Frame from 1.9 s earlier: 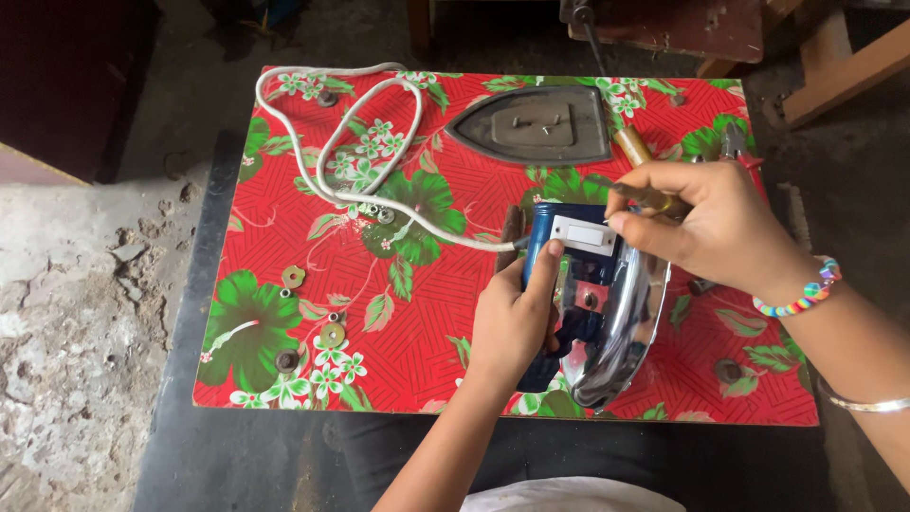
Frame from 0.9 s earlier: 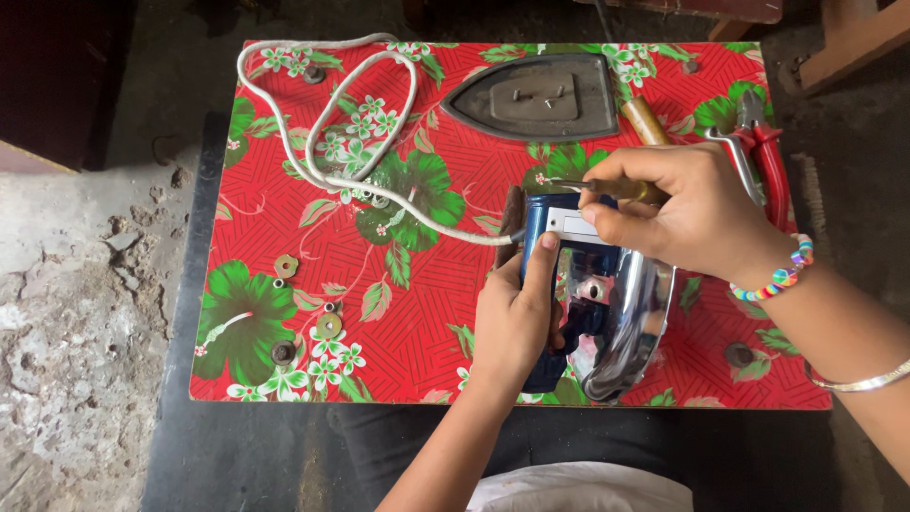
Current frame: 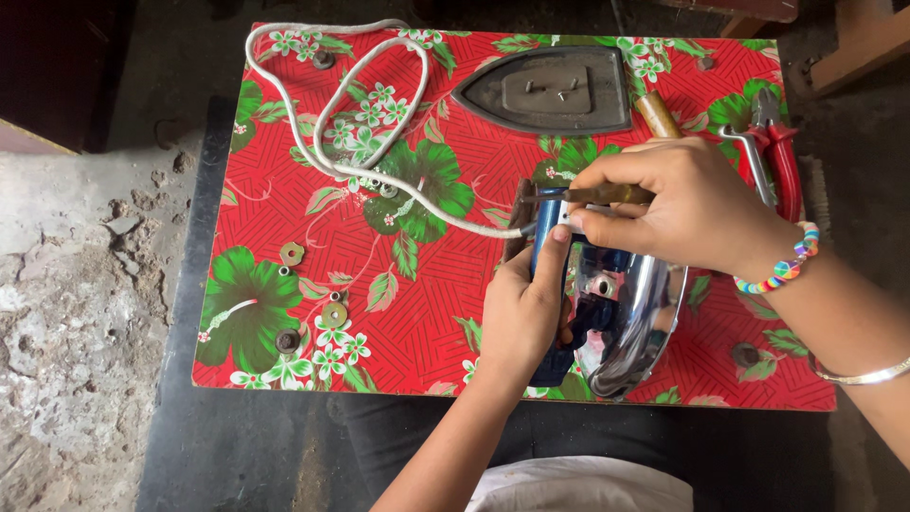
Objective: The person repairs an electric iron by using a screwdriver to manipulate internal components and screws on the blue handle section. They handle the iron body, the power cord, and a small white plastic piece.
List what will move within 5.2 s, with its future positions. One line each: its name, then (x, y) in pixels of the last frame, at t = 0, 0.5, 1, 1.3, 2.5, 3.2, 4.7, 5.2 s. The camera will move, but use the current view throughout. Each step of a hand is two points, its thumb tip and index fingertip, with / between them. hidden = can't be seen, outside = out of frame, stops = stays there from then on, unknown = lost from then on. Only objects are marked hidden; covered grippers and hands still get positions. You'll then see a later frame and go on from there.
amber-handled tester screwdriver: (597, 195) (584, 198) (577, 197) (574, 173) (669, 203) (663, 207) (608, 204) (634, 160)
left hand: (558, 228)/(571, 283) (565, 227)/(573, 281) (563, 225)/(571, 273) (562, 224)/(571, 271) (569, 221)/(573, 275) stops
right hand: (578, 224)/(580, 192) (578, 220)/(579, 195) (579, 213)/(579, 188) (571, 216)/(586, 184) (686, 216)/(647, 189) (679, 217)/(645, 194) (665, 217)/(645, 205) (679, 181)/(645, 154)

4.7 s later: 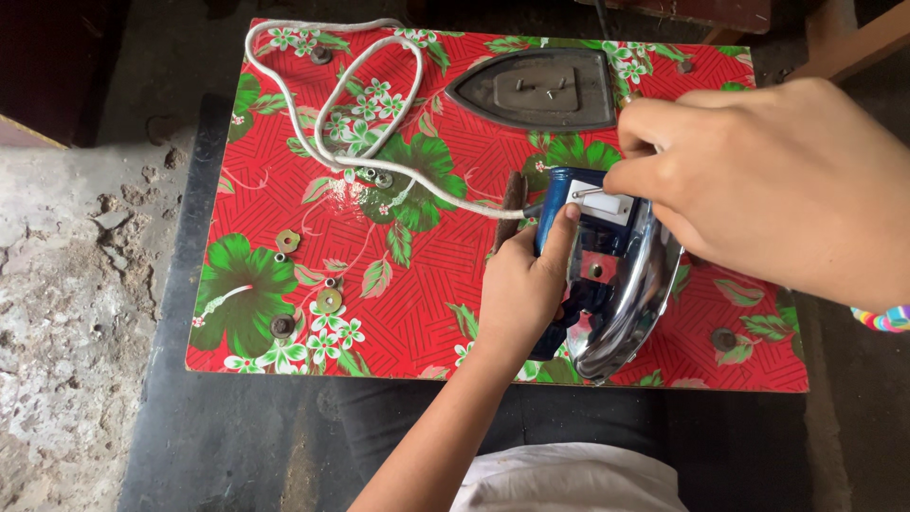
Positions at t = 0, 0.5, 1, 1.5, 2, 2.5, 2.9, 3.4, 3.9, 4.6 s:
amber-handled tester screwdriver: (603, 191) (628, 149) (591, 201) (656, 138) (667, 154) (664, 162) (619, 177) (647, 127) (644, 131) (621, 159)
small metal screw: (576, 195) (574, 197) hidden hidden hidden hidden hidden (613, 164) (614, 168) (584, 190)
left hand: (572, 209)/(567, 259) (570, 210)/(567, 264) (571, 213)/(567, 257) (565, 213)/(566, 265) (559, 207)/(566, 278) (562, 221)/(566, 271) (555, 221)/(567, 271) (541, 220)/(559, 274) (540, 216)/(564, 268) (550, 217)/(563, 273)
right hand: (657, 202)/(638, 191) (669, 168)/(638, 144) (595, 212)/(585, 190) (635, 164)/(640, 147) (658, 177)/(656, 177) (652, 182)/(647, 171) (608, 198)/(611, 174) (633, 167)/(625, 160) (631, 171)/(625, 166) (606, 191)/(596, 181)

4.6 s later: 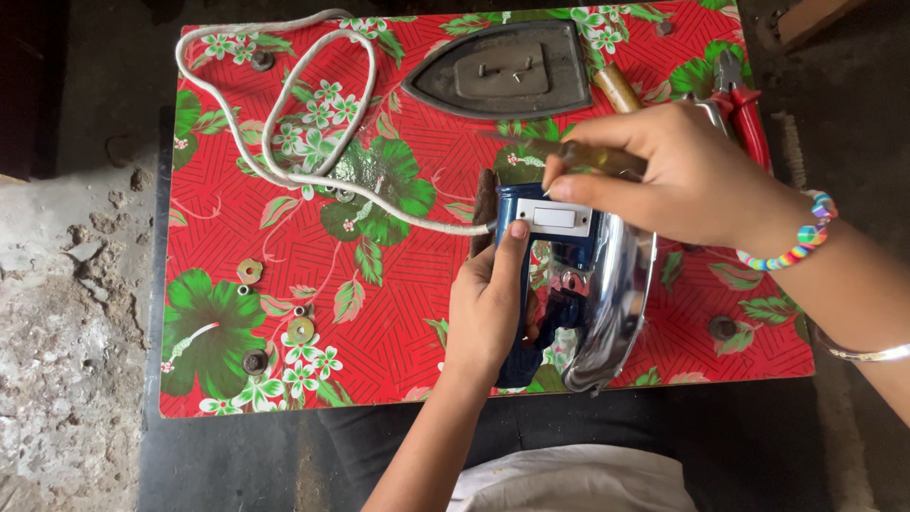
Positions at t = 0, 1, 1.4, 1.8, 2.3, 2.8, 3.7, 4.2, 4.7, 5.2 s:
amber-handled tester screwdriver: (583, 155) (530, 185) (523, 179) (531, 139) (635, 184) (632, 204) (576, 212) (565, 216) stops
small metal screw: (546, 192) (532, 209) stops
left hand: (514, 223)/(537, 279) (531, 221)/(543, 270) stops
right hand: (568, 193)/(559, 180) (546, 216)/(551, 178) (543, 207)/(546, 168) (543, 209)/(551, 168) (643, 201)/(613, 169) (649, 221)/(615, 187) (641, 232)/(604, 206) (623, 245)/(605, 216) (609, 247)/(594, 221) (609, 255)/(602, 225)

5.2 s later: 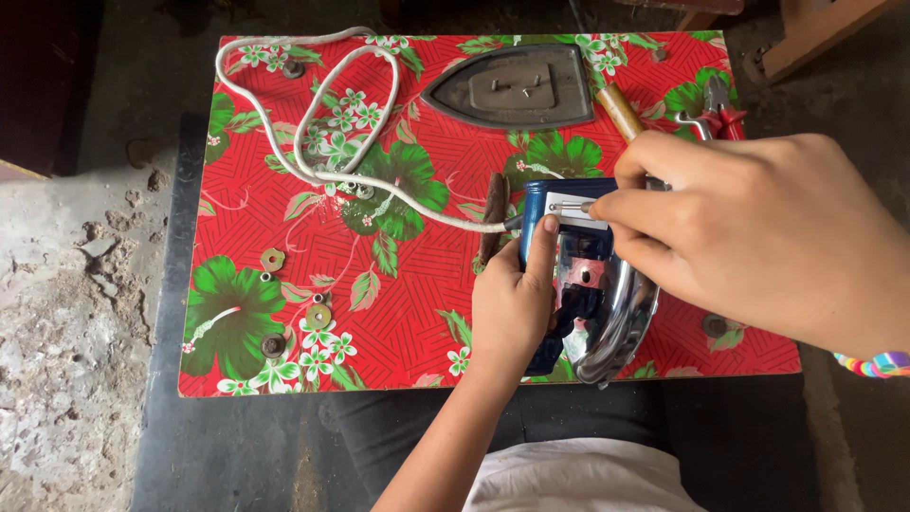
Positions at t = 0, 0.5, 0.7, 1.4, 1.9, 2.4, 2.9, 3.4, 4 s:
amber-handled tester screwdriver: (586, 208) (601, 206) (592, 205) (570, 211) (644, 186) (582, 193) (575, 208) (620, 155) (604, 172)
right hand: (626, 246)/(619, 219) (633, 219)/(635, 197) (634, 208)/(626, 191) (650, 227)/(595, 211) (653, 199)/(639, 169) (589, 211)/(586, 184) (584, 220)/(579, 196) (602, 188)/(601, 174) (595, 200)/(595, 180)

